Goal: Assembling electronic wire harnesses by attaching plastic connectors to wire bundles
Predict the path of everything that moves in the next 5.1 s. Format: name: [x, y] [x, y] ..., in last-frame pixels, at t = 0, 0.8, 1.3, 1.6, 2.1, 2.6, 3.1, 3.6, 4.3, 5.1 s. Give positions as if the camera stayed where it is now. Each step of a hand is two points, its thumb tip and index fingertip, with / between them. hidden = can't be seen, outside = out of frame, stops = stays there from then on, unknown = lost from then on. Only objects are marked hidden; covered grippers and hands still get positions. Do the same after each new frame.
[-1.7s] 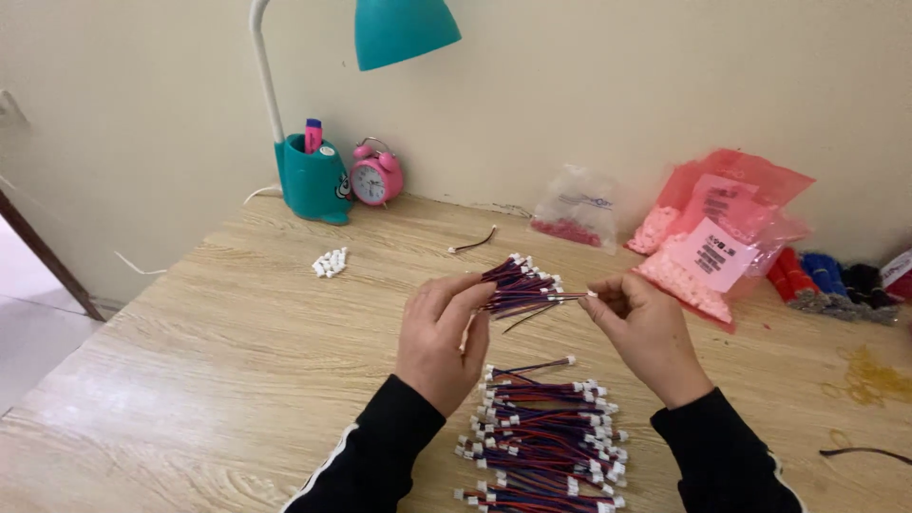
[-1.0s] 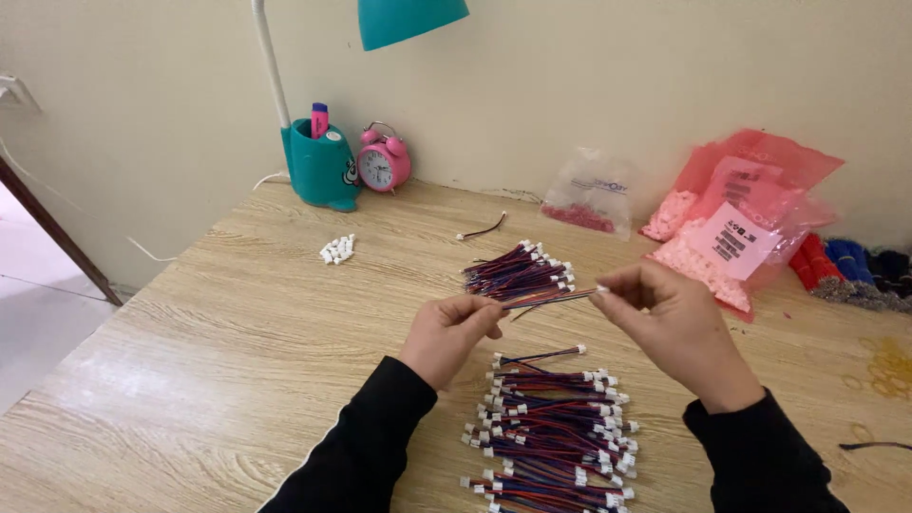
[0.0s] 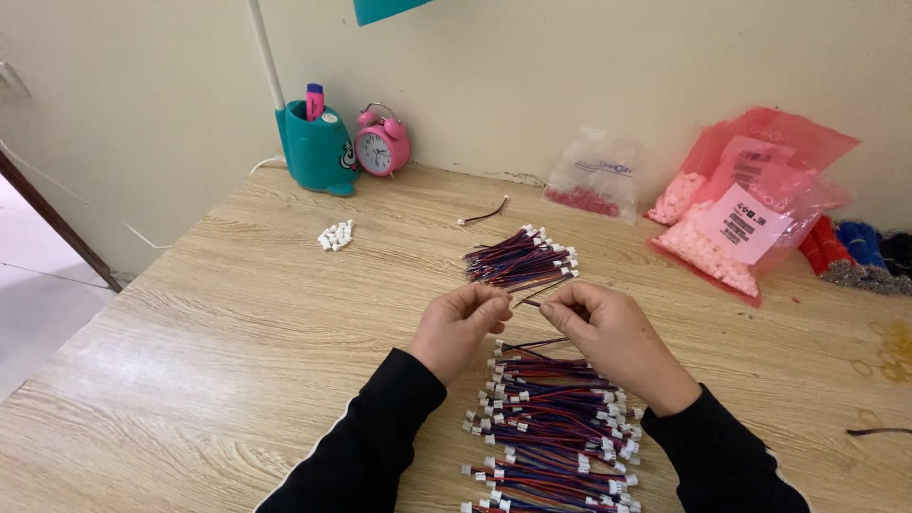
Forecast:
red, blue and black wire harness: [539, 305] [533, 304] [529, 317] [530, 308] [532, 306] [529, 310] [529, 311] [528, 312] [525, 321] [528, 320]
left hand: [504, 301]/[508, 296] [508, 297]/[514, 299] [509, 304]/[513, 307] [510, 303]/[516, 306] [506, 297]/[512, 296] [513, 302]/[514, 301] [513, 303]/[516, 302] [513, 300]/[515, 303] [452, 319]/[453, 302] [488, 310]/[481, 307]
right hand: [546, 307]/[541, 310] [540, 300]/[540, 319] [532, 312]/[524, 311] [537, 311]/[532, 321] [540, 310]/[536, 314] [533, 312]/[531, 312] [531, 315]/[532, 318] [534, 316]/[531, 320] [531, 327]/[534, 332] [530, 326]/[531, 328]

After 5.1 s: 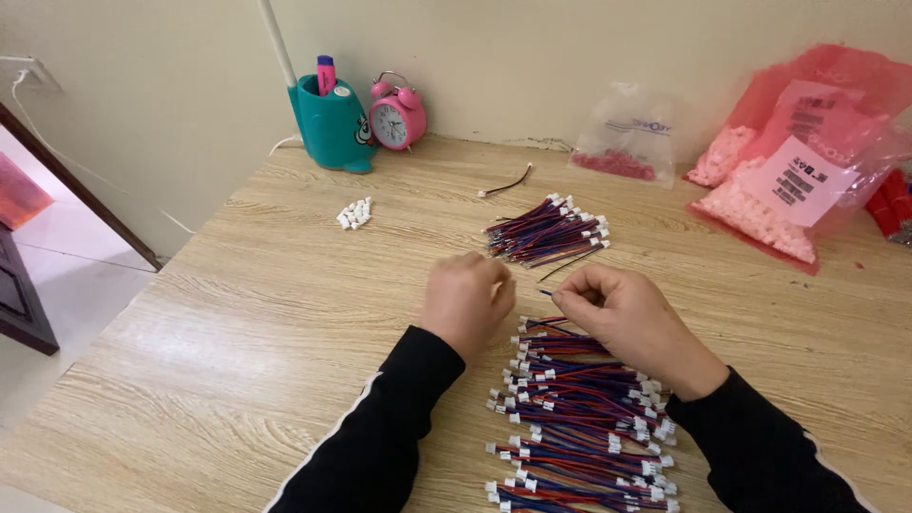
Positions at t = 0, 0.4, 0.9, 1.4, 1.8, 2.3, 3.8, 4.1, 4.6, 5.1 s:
left hand: [511, 285]/[504, 282] [523, 275]/[534, 264] [526, 282]/[537, 278] [528, 283]/[541, 279] [526, 284]/[540, 278] [527, 284]/[541, 279] [525, 279]/[535, 276] [530, 284]/[536, 278] stops

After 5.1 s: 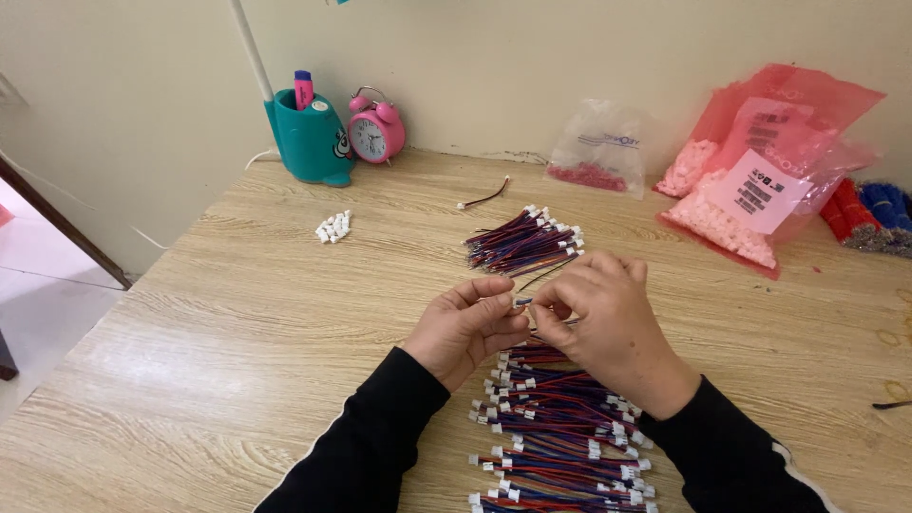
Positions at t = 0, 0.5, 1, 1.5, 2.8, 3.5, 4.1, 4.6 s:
red, blue and black wire harness: [529, 302] [527, 305] [571, 332] hidden hidden hidden hidden hidden
red, blue and black wire harness: [549, 269] [549, 269] [549, 269] [550, 260] [548, 301] [564, 284] [547, 320] [554, 301]
left hand: [507, 300]/[511, 286] [510, 300]/[509, 285] [535, 334]/[540, 327] [557, 360]/[548, 351] [536, 311]/[549, 298] [508, 305]/[511, 316] [534, 325]/[534, 331] [523, 309]/[522, 305]
right hand: [532, 309]/[540, 314] [526, 305]/[534, 312] [593, 268]/[589, 262] [580, 263]/[583, 262] [546, 310]/[537, 303] [614, 279]/[606, 256] [543, 324]/[550, 332] [555, 302]/[564, 317]

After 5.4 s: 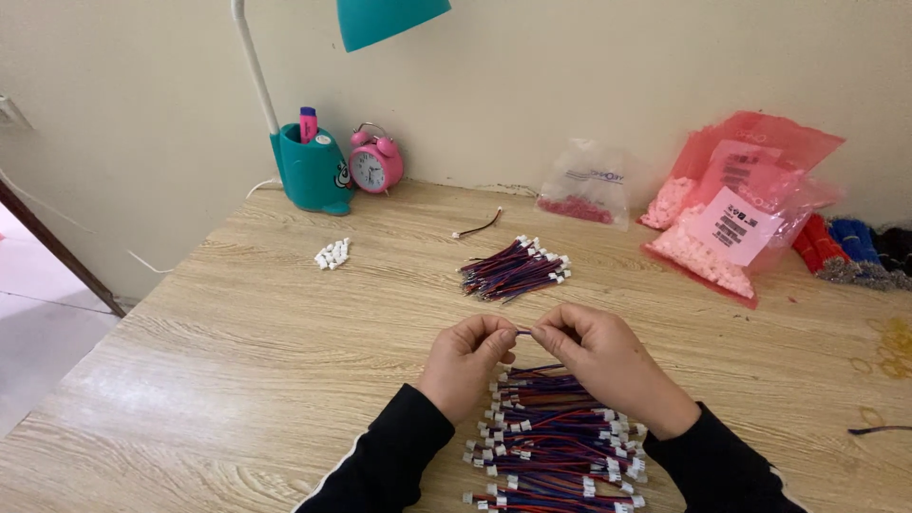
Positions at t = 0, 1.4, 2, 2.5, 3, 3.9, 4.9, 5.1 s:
left hand: [511, 332]/[512, 336] [460, 339]/[461, 332] [475, 341]/[473, 336] [507, 335]/[507, 316] [506, 336]/[510, 325] stops

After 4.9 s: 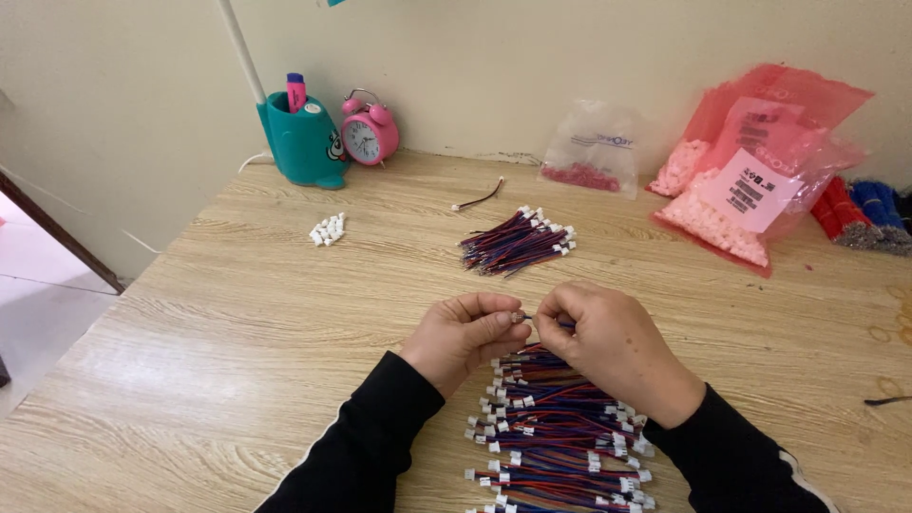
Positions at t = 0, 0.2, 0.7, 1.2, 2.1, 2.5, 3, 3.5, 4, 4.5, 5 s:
red, blue and black wire harness: [534, 318] [535, 318] [532, 320] [529, 318] [527, 320] [527, 315] [522, 307] [529, 310] [528, 312] [524, 314] [563, 339]
left hand: [511, 317]/[516, 305] [511, 317]/[516, 305] [512, 320]/[517, 309] [511, 317]/[512, 305] [516, 317]/[520, 307] [514, 316]/[518, 305] [504, 307]/[510, 294] [505, 309]/[511, 300] [507, 311]/[513, 302] [511, 313]/[515, 306] [566, 374]/[549, 331]
right hand: [538, 321]/[544, 324] [538, 320]/[546, 324] [535, 323]/[540, 327] [531, 316]/[532, 322] [531, 315]/[532, 324] [533, 313]/[533, 321] [524, 322]/[517, 322] [530, 315]/[539, 320] [530, 315]/[538, 323] [529, 317]/[531, 319] [572, 255]/[571, 251]

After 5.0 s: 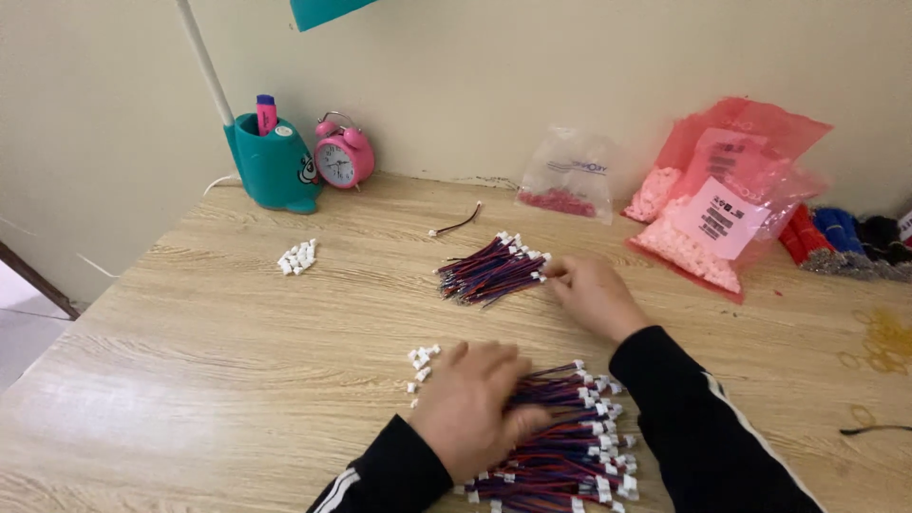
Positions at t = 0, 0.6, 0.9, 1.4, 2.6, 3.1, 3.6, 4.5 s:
red, blue and black wire harness: [513, 289] [519, 301] [567, 297] [505, 348] [504, 340] [503, 335] stops
left hand: [545, 413]/[528, 365] [533, 397]/[527, 365] [490, 348]/[492, 328] [510, 357]/[513, 331] [493, 346]/[494, 339] [487, 334]/[488, 331] [484, 334]/[487, 334] [479, 329]/[486, 333]
right hand: [550, 283]/[548, 278] [556, 303]/[560, 306] [600, 288]/[601, 298] [516, 334]/[508, 339] [512, 340]/[508, 346] [514, 338]/[515, 349] [505, 337]/[498, 340] [508, 340]/[506, 348]

